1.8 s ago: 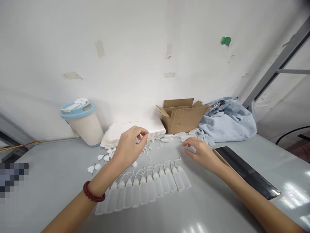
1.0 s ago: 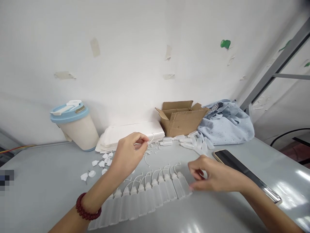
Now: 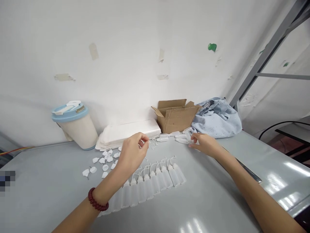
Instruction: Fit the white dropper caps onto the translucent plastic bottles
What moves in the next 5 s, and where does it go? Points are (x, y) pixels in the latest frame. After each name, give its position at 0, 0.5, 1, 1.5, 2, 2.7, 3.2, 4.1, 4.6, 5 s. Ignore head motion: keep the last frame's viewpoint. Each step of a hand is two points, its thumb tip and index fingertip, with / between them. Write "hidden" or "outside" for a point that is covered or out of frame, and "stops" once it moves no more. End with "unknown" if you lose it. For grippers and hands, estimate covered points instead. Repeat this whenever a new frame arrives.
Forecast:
translucent plastic bottle: (190, 141) (180, 139) (165, 153) (167, 153) (172, 152) (172, 153) (171, 156) (169, 155) (179, 157) (181, 166)
white tethered dropper cap: (149, 140) (155, 144) (159, 147) (162, 148) (168, 145) (167, 144) (163, 145) (163, 147) (174, 152) (174, 155)
left hand: (147, 141)/(149, 143) (157, 149)/(156, 148) (160, 151)/(159, 150) (164, 153)/(167, 149) (169, 155)/(172, 146) (167, 149)/(169, 148) (170, 153)/(171, 158) (170, 152)/(173, 158) (181, 179)/(179, 165) (180, 180)/(178, 168)
right hand: (191, 144)/(192, 142) (184, 138)/(186, 138) (170, 159)/(176, 158) (170, 158)/(176, 159) (171, 157)/(169, 144) (172, 159)/(170, 148) (171, 160)/(169, 152) (172, 158)/(167, 152) (181, 151)/(180, 151) (182, 162)/(180, 161)

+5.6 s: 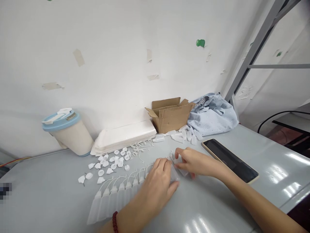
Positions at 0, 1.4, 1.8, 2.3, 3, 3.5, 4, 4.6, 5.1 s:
translucent plastic bottle: hidden hidden hidden (177, 138) (177, 138) (176, 139) (173, 137) (163, 150) (165, 153)
white tethered dropper cap: hidden hidden hidden hidden (139, 147) (139, 146) (138, 135) (153, 143) (157, 144)
left hand: (175, 181)/(175, 170) (176, 183)/(175, 167) (175, 182)/(174, 164) (175, 182)/(175, 164) (135, 149)/(139, 149) (137, 146)/(140, 150) (141, 138)/(140, 141) (158, 147)/(157, 150) (163, 150)/(163, 150)
right hand: (178, 164)/(177, 162) (177, 159)/(170, 152) (177, 158)/(171, 151) (177, 158)/(171, 150) (184, 140)/(179, 137) (182, 143)/(177, 139) (178, 141)/(174, 136) (169, 155)/(165, 147) (166, 160)/(163, 147)

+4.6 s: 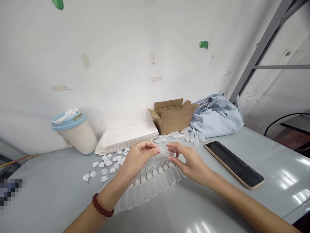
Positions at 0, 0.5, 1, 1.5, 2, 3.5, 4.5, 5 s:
translucent plastic bottle: (165, 151) (166, 154) (174, 148) (185, 155) (189, 166) (186, 167) stops
white tethered dropper cap: (155, 144) (159, 145) (168, 138) hidden hidden (178, 154) stops
white tethered dropper cap: hidden hidden hidden hidden hidden (143, 150) (143, 137) (128, 153)
left hand: (160, 148)/(159, 151) (164, 151)/(165, 151) (164, 156)/(164, 148) (183, 159)/(184, 151) (189, 173)/(185, 162) (136, 155)/(139, 160) (140, 137)/(144, 140) (127, 154)/(131, 155)
right hand: (171, 157)/(166, 148) (168, 161)/(164, 148) (173, 151)/(171, 144) (180, 148)/(179, 148) (190, 157)/(188, 165) (188, 155)/(183, 157) (186, 150)/(182, 154) (164, 142)/(158, 141)

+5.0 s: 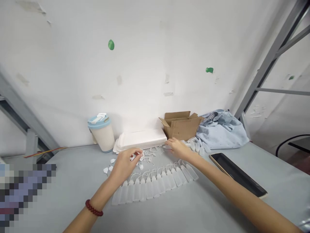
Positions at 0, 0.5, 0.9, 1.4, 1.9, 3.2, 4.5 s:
translucent plastic bottle: (168, 146) (156, 169) (153, 173) (159, 174) (161, 175) hidden outside
white tethered dropper cap: (143, 152) (151, 164) (150, 164) (156, 165) (156, 160) hidden (132, 206)
left hand: (142, 153)/(144, 155) (147, 165)/(152, 165) (145, 168)/(151, 166) (149, 176)/(158, 170) (152, 178)/(159, 167) unknown
right hand: (172, 148)/(166, 146) (158, 174)/(153, 163) (158, 177)/(154, 163) (161, 178)/(154, 165) (163, 171)/(159, 165) (150, 209)/(147, 213) (175, 149)/(172, 147)

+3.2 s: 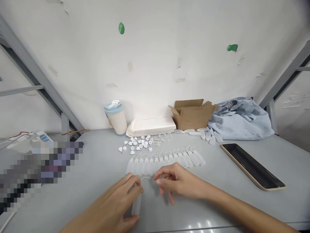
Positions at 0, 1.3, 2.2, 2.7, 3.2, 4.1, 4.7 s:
translucent plastic bottle: hidden hidden (181, 133) (174, 145) (163, 160) stops
white tethered dropper cap: hidden (159, 145) (144, 137) (157, 147) (162, 147) stops
right hand: (157, 181)/(154, 184) (184, 137)/(181, 135) (181, 138)/(178, 135) (176, 146)/(172, 143) (164, 166)/(160, 159) (165, 165)/(162, 155) (163, 165)/(163, 153)

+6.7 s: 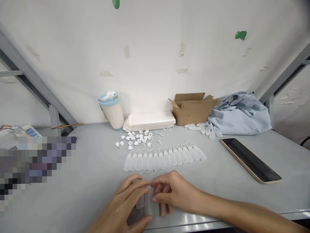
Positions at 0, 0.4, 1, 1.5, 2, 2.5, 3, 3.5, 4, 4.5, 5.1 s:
translucent plastic bottle: (140, 201) (140, 195) stops
translucent plastic bottle: (149, 203) (148, 195) (145, 192) stops
translucent plastic bottle: hidden hidden hidden hidden hidden hidden (217, 134) (181, 133) (164, 151) (166, 151) (170, 149)
white tethered dropper cap: hidden hidden hidden hidden (146, 141) (145, 130) (148, 134) (153, 138) (159, 140) (163, 137) (166, 135)
left hand: (143, 210)/(151, 191) (139, 204)/(143, 181) (135, 201)/(142, 180) (141, 176)/(145, 164) (143, 142)/(145, 147) (143, 135)/(144, 136) (147, 137)/(147, 138) (153, 139)/(153, 142) (157, 147)/(162, 148) (158, 149)/(167, 146) (160, 153)/(171, 149)
right hand: (152, 200)/(146, 193) (150, 214)/(146, 185) (147, 213)/(149, 194) (152, 192)/(150, 176) (203, 121)/(199, 121) (221, 128)/(215, 123) (217, 132)/(217, 129) (183, 135)/(183, 131) (167, 157)/(163, 143) (167, 154)/(165, 147) (171, 148)/(168, 144)

